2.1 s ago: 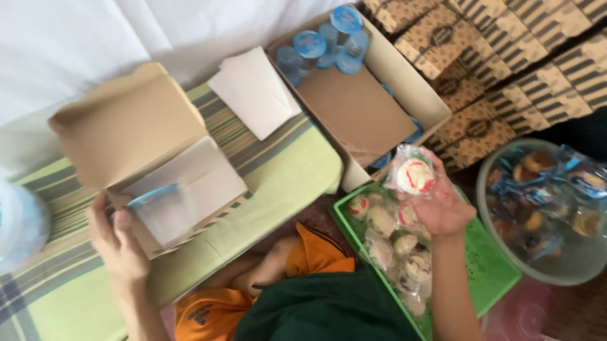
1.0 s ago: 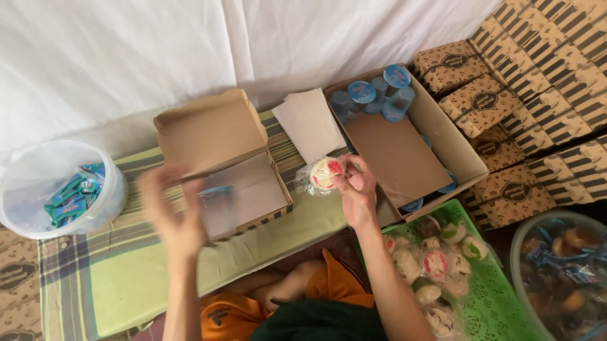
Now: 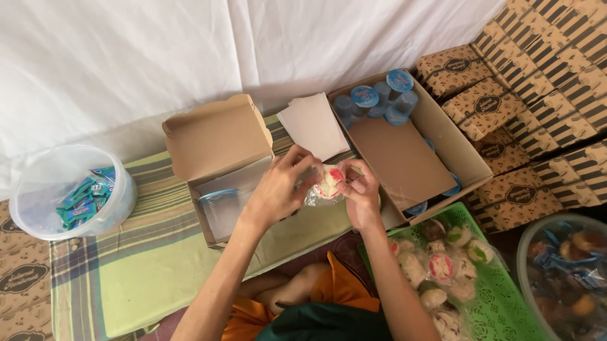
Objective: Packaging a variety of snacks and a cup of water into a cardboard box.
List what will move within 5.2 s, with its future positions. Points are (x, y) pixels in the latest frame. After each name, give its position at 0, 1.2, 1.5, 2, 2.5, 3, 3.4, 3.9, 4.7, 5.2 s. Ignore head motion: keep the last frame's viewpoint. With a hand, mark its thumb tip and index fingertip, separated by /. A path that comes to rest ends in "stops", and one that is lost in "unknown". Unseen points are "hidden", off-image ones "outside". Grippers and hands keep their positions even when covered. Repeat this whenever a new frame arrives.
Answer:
white and red cake in clear wrapper: (328, 182) (329, 177) (329, 177) (328, 183) (327, 181) (330, 178) (332, 178) (341, 170) stops
left hand: (318, 181)/(317, 174) (325, 165)/(319, 165) (327, 166)/(321, 171) (328, 169)/(325, 164) (322, 166)/(323, 159) (328, 162)/(325, 158) (331, 159)/(330, 157) (333, 166)/(326, 155) (329, 169)/(321, 167) (331, 167)/(333, 154)
right hand: (335, 185)/(343, 163) (347, 176)/(349, 174) (345, 176)/(352, 177) (343, 177)/(350, 178) (344, 178)/(349, 178) (351, 176)/(355, 174) (354, 174)/(356, 173) (370, 166)/(366, 167) (350, 181)/(363, 158) (346, 181)/(358, 153)

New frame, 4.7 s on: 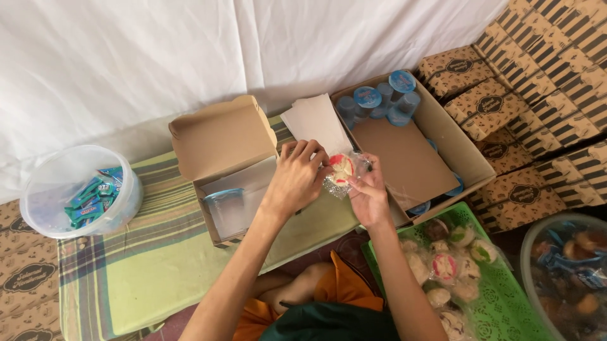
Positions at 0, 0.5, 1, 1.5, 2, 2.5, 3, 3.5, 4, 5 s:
left hand: (330, 169)/(322, 167) (332, 167)/(333, 154) (333, 170)/(326, 169) (332, 167)/(333, 153) (332, 173)/(332, 171) (332, 174)/(331, 173) (333, 173)/(331, 172) (333, 172)/(333, 170) (323, 170)/(331, 166) (339, 171)/(332, 172)
right hand: (351, 181)/(363, 158) (347, 180)/(359, 153) (345, 180)/(356, 153) (348, 176)/(354, 154) (350, 172)/(353, 155) (350, 172)/(352, 152) (349, 172)/(349, 152) (358, 169)/(349, 153) (355, 191)/(354, 149) (368, 178)/(364, 152)

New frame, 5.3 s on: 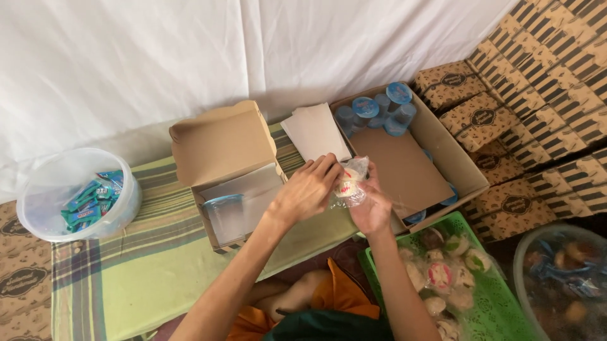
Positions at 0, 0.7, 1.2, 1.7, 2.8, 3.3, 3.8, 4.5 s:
left hand: (341, 179)/(333, 179) (332, 176)/(337, 166) (323, 169)/(339, 155) (332, 164)/(337, 155) (329, 175)/(332, 156) (329, 173)/(334, 156) (330, 179)/(332, 166) (330, 158)/(327, 154)
right hand: (363, 185)/(365, 159) (381, 177)/(366, 156) (355, 193)/(350, 159) (350, 192)/(348, 166) (348, 186)/(356, 165) (354, 182)/(366, 163) (358, 180)/(374, 162) (349, 183)/(360, 168)

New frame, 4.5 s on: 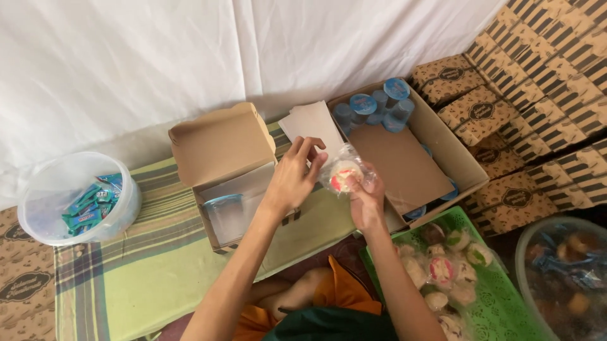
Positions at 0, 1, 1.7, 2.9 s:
white and red cake in clear wrapper: (344, 176) (339, 186) (264, 174) (265, 214)
left hand: (325, 154)/(322, 150) (329, 163)/(322, 166) (240, 163)/(233, 170) (231, 230)/(226, 213)
right hand: (347, 178)/(357, 163) (372, 171)/(352, 171) (364, 183)/(340, 175) (354, 185)/(339, 176)

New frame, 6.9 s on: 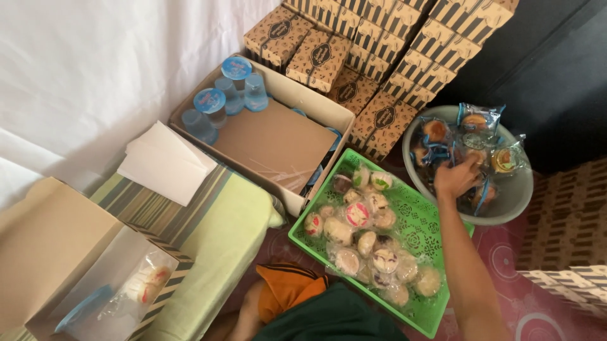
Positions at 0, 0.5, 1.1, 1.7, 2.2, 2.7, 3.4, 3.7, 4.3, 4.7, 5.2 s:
blue Susu Vanila pastry packet: (469, 157) (453, 157) (330, 150) (226, 208) (207, 208) (208, 211) (206, 213) (206, 214) (201, 211) (203, 210) (203, 215)
right hand: (450, 162)/(469, 155) (468, 152)/(474, 151) (338, 158)/(355, 132) (221, 192)/(211, 174) (205, 209)/(192, 188) (198, 235)/(177, 204) (197, 238)/(173, 205) (193, 237)/(174, 204) (195, 237)/(170, 207) (194, 239)/(167, 207) (192, 222)/(179, 191)

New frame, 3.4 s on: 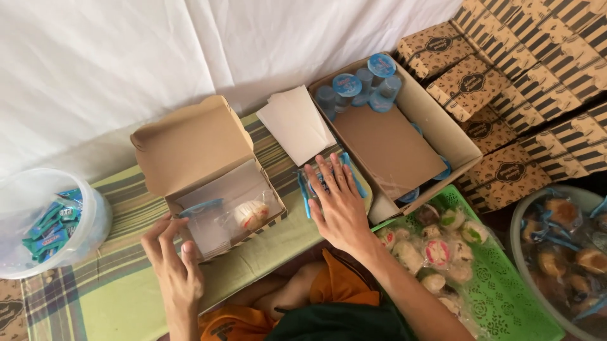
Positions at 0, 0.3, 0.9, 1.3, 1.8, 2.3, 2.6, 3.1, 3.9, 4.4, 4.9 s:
blue Susu Vanila pastry packet: (329, 184) (328, 185) (322, 180) (324, 180) (323, 185) (328, 184) (329, 186) (331, 189) (327, 189) (322, 186) (294, 154)
right hand: (311, 201)/(308, 164) (308, 199)/(307, 164) (305, 199)/(301, 165) (302, 201)/(299, 163) (313, 186)/(313, 155) (348, 167)/(339, 148) (347, 166)/(344, 162) (353, 167)/(355, 164) (354, 168)/(357, 164) (339, 187)/(340, 163) (315, 152)/(325, 131)

